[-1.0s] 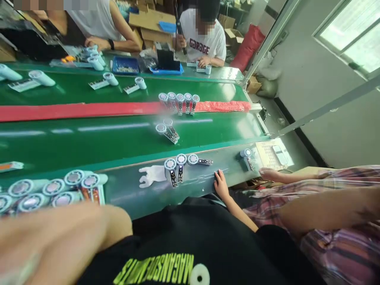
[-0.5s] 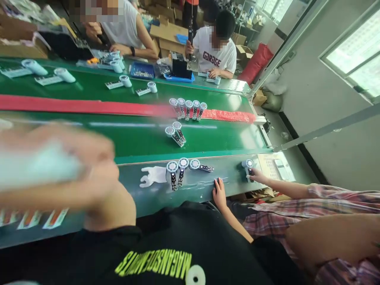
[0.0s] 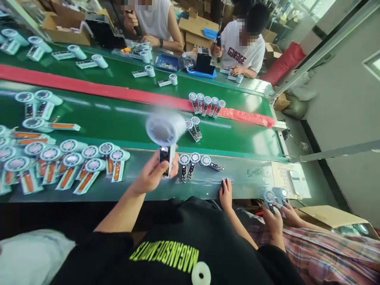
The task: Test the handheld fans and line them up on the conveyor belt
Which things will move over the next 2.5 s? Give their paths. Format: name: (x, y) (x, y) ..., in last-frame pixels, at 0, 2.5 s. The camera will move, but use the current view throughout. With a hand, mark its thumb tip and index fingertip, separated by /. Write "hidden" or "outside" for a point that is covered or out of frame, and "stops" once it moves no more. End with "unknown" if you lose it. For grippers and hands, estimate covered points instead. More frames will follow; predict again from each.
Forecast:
light blue handheld fan: (166, 139) (196, 140)
left hand: (165, 172)/(173, 165) (198, 161)/(199, 152)

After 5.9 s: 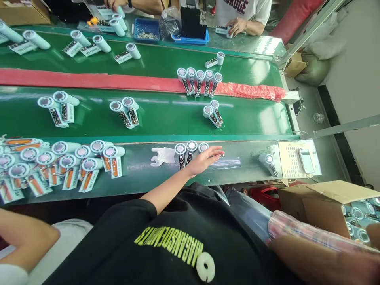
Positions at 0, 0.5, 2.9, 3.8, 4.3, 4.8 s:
light blue handheld fan: (211, 115) (211, 115) (211, 115) (211, 82) (187, 137) (178, 142)
light blue handheld fan: (216, 110) (216, 110) (216, 110) (214, 75) (198, 125) (190, 126)
left hand: (220, 154)/(222, 146) (243, 171)/(255, 154) (189, 140)/(194, 138) (180, 147)/(182, 147) (197, 154)/(195, 143) (191, 160)/(183, 138)

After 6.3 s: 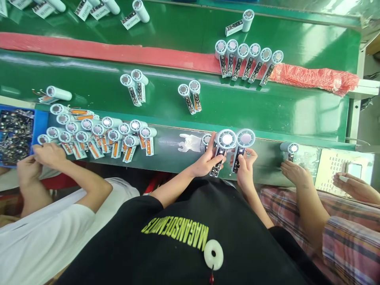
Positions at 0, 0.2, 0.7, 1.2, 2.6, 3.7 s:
light blue handheld fan: (223, 148) (225, 148) (229, 151) (231, 155) (237, 156) (258, 139)
light blue handheld fan: (243, 146) (245, 147) (248, 149) (248, 151) (255, 154) (261, 138)
left hand: (225, 157)/(213, 131) (226, 158)/(217, 131) (229, 160)/(219, 133) (231, 168)/(219, 138) (237, 171)/(225, 140) (254, 152)/(257, 139)
right hand: (240, 155)/(246, 153) (241, 156)/(247, 155) (243, 158)/(249, 157) (242, 162)/(247, 160) (251, 166)/(257, 164) (268, 142)/(257, 142)

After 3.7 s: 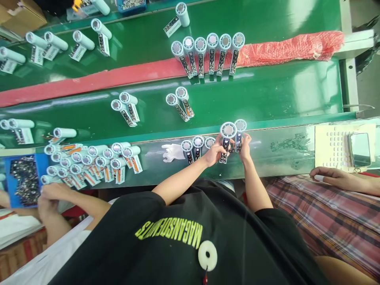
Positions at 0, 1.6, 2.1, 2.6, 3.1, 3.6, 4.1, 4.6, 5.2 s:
light blue handheld fan: (227, 138) (237, 141) stops
light blue handheld fan: (240, 132) (245, 138) (247, 144) stops
light blue handheld fan: (175, 105) (175, 105) (182, 102) (185, 104) (178, 116) (183, 133) (188, 141) (191, 136) (196, 135)
light blue handheld fan: (184, 99) (184, 99) (190, 96) (192, 96) (195, 108) (209, 129) (210, 132) (208, 130) (213, 128)
left hand: (226, 153)/(228, 138) (210, 130)/(210, 126) (194, 109)/(188, 110) (195, 107)/(190, 108) (196, 126)/(187, 121) (207, 146)/(194, 136) (210, 150)/(192, 140) (207, 146)/(192, 136) (212, 145)/(196, 138)
right hand: (247, 135)/(239, 137) (242, 132)/(241, 126) (197, 107)/(197, 107) (198, 103)/(200, 102) (198, 124)/(205, 112) (213, 142)/(227, 127) (212, 146)/(225, 134) (212, 144)/(223, 132) (213, 140)/(217, 132)

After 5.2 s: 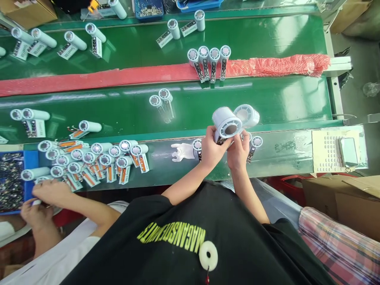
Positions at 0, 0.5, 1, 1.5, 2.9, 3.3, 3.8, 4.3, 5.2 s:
light blue handheld fan: (225, 127) (211, 129) (209, 130) (208, 129) (213, 134) (214, 134) (212, 133) (213, 135) (203, 136)
light blue handheld fan: (245, 120) (246, 124) (241, 123) (232, 121) (245, 129) (240, 132) (240, 134) (236, 133) (222, 134)
left hand: (235, 139)/(220, 132) (231, 147)/(219, 136) (230, 147)/(218, 133) (229, 147)/(218, 134) (219, 155)/(219, 147) (220, 153)/(219, 144) (216, 153)/(218, 146) (219, 153)/(218, 144) (209, 148)/(211, 142)
right hand: (237, 134)/(239, 128) (243, 136)/(232, 132) (242, 136)/(230, 130) (239, 135)/(226, 134) (243, 150)/(242, 140) (241, 157)/(241, 144) (240, 155)/(240, 145) (235, 152)/(237, 140) (224, 149)/(227, 142)

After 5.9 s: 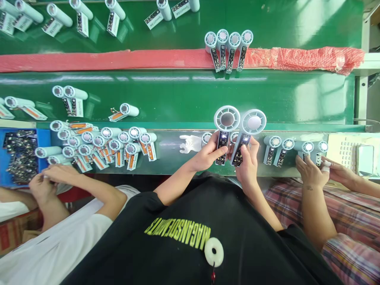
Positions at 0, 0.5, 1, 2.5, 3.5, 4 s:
light blue handheld fan: (225, 128) (226, 130) (227, 131) (240, 137) (243, 139) (242, 140)
light blue handheld fan: (250, 130) (251, 131) (250, 132) (256, 139) (264, 141) (267, 144)
left hand: (229, 148)/(229, 136) (229, 146)/(229, 136) (229, 143)/(229, 136) (243, 152)/(240, 146) (245, 157)/(244, 146) (243, 159)/(246, 149)
right hand: (243, 145)/(245, 139) (244, 145)/(247, 140) (243, 145)/(246, 142) (252, 153)/(253, 146) (254, 158)/(263, 148) (254, 161)/(264, 152)

